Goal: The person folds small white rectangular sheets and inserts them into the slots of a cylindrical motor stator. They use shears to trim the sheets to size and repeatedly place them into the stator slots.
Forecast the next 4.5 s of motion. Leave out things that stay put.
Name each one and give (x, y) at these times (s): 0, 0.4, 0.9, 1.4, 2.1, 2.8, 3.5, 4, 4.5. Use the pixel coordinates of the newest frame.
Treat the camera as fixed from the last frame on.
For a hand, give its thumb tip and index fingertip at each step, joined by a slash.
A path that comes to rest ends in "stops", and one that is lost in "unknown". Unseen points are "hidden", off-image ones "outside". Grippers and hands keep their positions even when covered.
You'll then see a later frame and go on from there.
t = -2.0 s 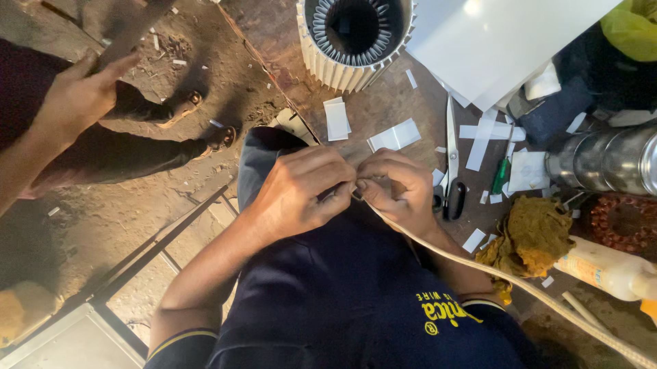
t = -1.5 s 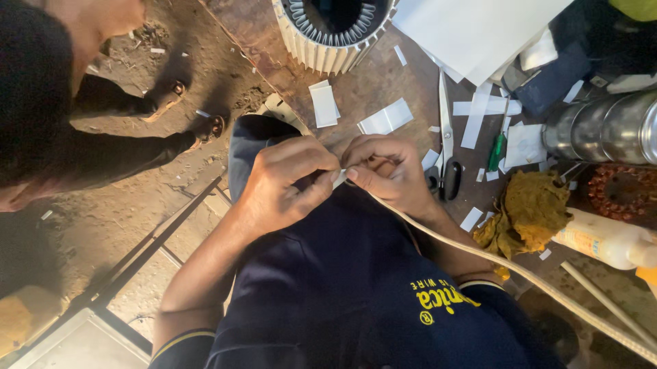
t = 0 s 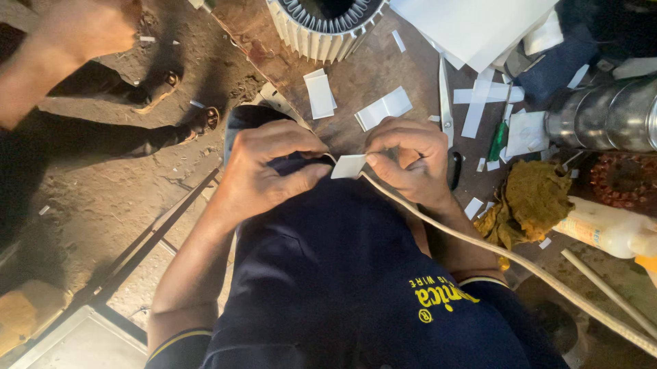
small white sheet: (348, 166) (354, 167) (345, 168) (339, 109) stops
small white sheet: (386, 109) (386, 109) (386, 109) (377, 120) (387, 129) (373, 122) (340, 173) (340, 192) (345, 211)
left hand: (320, 171)/(316, 151) (343, 177)/(341, 167) (333, 165)/(327, 164) (305, 97)/(300, 84) (373, 139)/(373, 109) (353, 143)/(361, 131) (345, 152)/(348, 145) (343, 176)/(351, 160) (347, 195)/(353, 184)
right hand: (369, 158)/(372, 154) (354, 171)/(356, 163) (375, 136)/(377, 132) (386, 128)/(390, 101) (398, 130)/(396, 116) (391, 114)/(381, 110) (356, 154)/(358, 144) (366, 168)/(361, 162) (363, 188)/(366, 181)

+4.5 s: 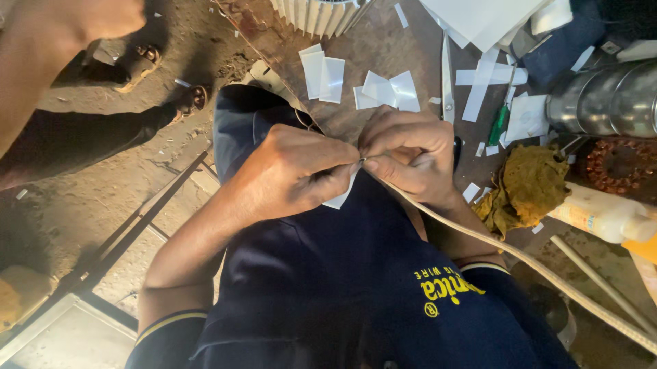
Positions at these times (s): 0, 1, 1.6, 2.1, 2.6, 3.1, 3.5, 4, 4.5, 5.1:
small white sheet: (344, 187) (343, 179) (346, 165) (352, 157) (350, 151) (358, 152) (364, 160) (355, 149) (338, 68) (338, 68)
left hand: (346, 170)/(353, 158) (354, 151)/(348, 144) (346, 146)/(345, 138) (345, 148)/(344, 145) (338, 149)/(340, 140) (334, 157)/(330, 138) (355, 164)/(354, 156) (342, 149)/(336, 148) (300, 65)/(296, 59) (348, 111)/(347, 88)
right hand: (363, 163)/(366, 155) (358, 153)/(356, 150) (358, 145)/(359, 140) (360, 148)/(357, 144) (354, 147)/(359, 140) (373, 143)/(379, 138) (366, 160)/(368, 152) (391, 121)/(390, 118) (372, 112)/(382, 82) (374, 111)/(376, 86)

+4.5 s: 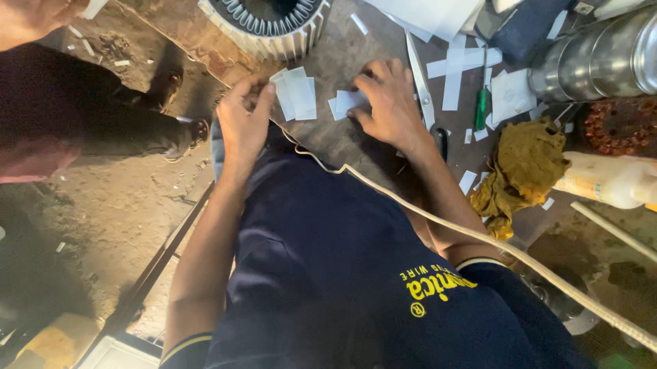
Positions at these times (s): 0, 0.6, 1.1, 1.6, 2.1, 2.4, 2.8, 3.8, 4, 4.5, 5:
small white sheet: (351, 103) (340, 118) (318, 147) (314, 168) (318, 186) (329, 181) (322, 190) (325, 167) (322, 170) (322, 175) (324, 165)
left hand: (270, 86)/(267, 81) (318, 123)/(313, 102) (320, 130)/(320, 120) (323, 148)/(320, 139) (325, 180)/(322, 166) (330, 191)/(328, 175) (328, 186)/(325, 174) (319, 163)/(317, 155) (317, 168)/(317, 162) (317, 166)/(319, 157) (315, 163)/(311, 156)
right hand: (351, 116)/(355, 85) (345, 118)/(340, 94) (328, 119)/(327, 101) (337, 136)/(331, 132) (334, 171)/(338, 163) (335, 178)/(343, 174) (341, 178)/(343, 173) (333, 158)/(335, 151) (333, 163)/(330, 159) (333, 160)/(335, 154) (338, 158)/(340, 150)

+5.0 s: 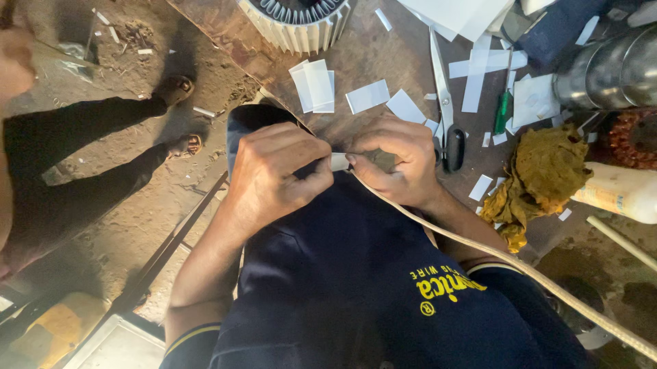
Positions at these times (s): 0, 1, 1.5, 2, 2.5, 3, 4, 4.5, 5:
small white sheet: (339, 162) (345, 171) (314, 102) (332, 89) stops
small white sheet: (406, 108) (406, 108) (396, 108) (397, 107) (357, 110) (336, 156) (332, 184) (346, 178) (338, 182)
left hand: (328, 160)/(325, 153) (342, 174)/(333, 175) (298, 88)/(296, 92) (289, 110)/(285, 101) (342, 124)/(342, 116) (334, 142)/(335, 127) (334, 172)/(336, 156) (340, 185)/(343, 169) (335, 178)/(336, 169)
right hand: (351, 156)/(354, 148) (353, 171)/(353, 165) (396, 117)/(408, 96) (399, 120)/(407, 95) (362, 127)/(357, 121) (349, 137)/(350, 126) (350, 164)/(350, 157) (349, 174)/(354, 167) (351, 170)/(352, 165)

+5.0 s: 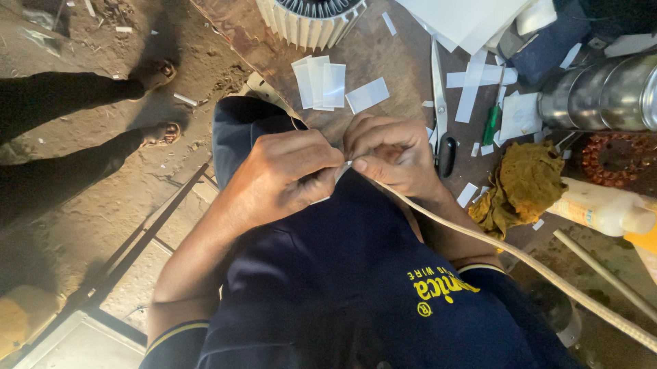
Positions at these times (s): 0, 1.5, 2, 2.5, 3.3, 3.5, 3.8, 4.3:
small white sheet: (340, 175) (327, 168) (328, 163) (331, 161) (347, 152) (341, 155) (323, 112) (320, 92)
small white sheet: (368, 95) (368, 95) (368, 95) (368, 95) (368, 95) (368, 95) (367, 94) (375, 109)
left hand: (337, 171)/(340, 161) (328, 151)/(327, 142) (327, 148)/(326, 139) (325, 148)/(324, 141) (334, 162)/(329, 152) (334, 162)/(328, 158) (307, 97)/(304, 97) (314, 117)/(306, 94)
right hand: (353, 165)/(353, 160) (336, 152)/(343, 148) (335, 148)/(343, 145) (340, 150)/(344, 142) (341, 158)/(342, 151) (346, 157)/(347, 152) (384, 106)/(383, 91) (381, 119)/(373, 86)

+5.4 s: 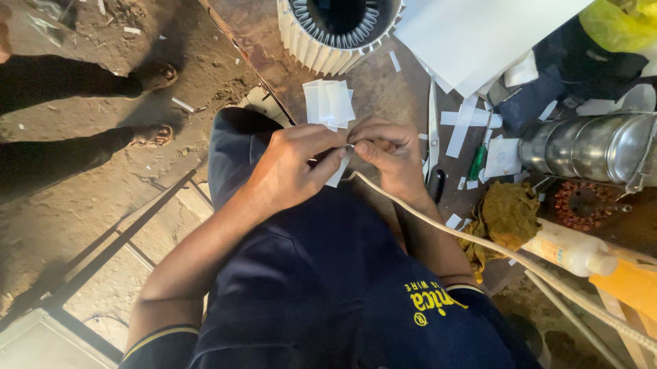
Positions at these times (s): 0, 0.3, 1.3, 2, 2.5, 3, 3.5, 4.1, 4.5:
small white sheet: (340, 168) (343, 174) (333, 161) (283, 176) (261, 185) (364, 38) (380, 55) (361, 63) (357, 59)
left hand: (342, 155)/(344, 144) (345, 159)/(347, 150) (326, 168)/(333, 144) (284, 184)/(273, 178) (245, 193)/(238, 190) (282, 148)/(268, 138) (308, 178)/(308, 184) (301, 196)/(308, 194) (301, 190)/(299, 181)
right hand: (355, 148)/(352, 141) (355, 146)/(356, 146) (338, 157)/(346, 150) (301, 175)/(296, 168) (278, 191)/(265, 170) (351, 63)/(363, 38) (360, 59)/(375, 37) (347, 68)/(359, 45) (343, 64)/(353, 41)

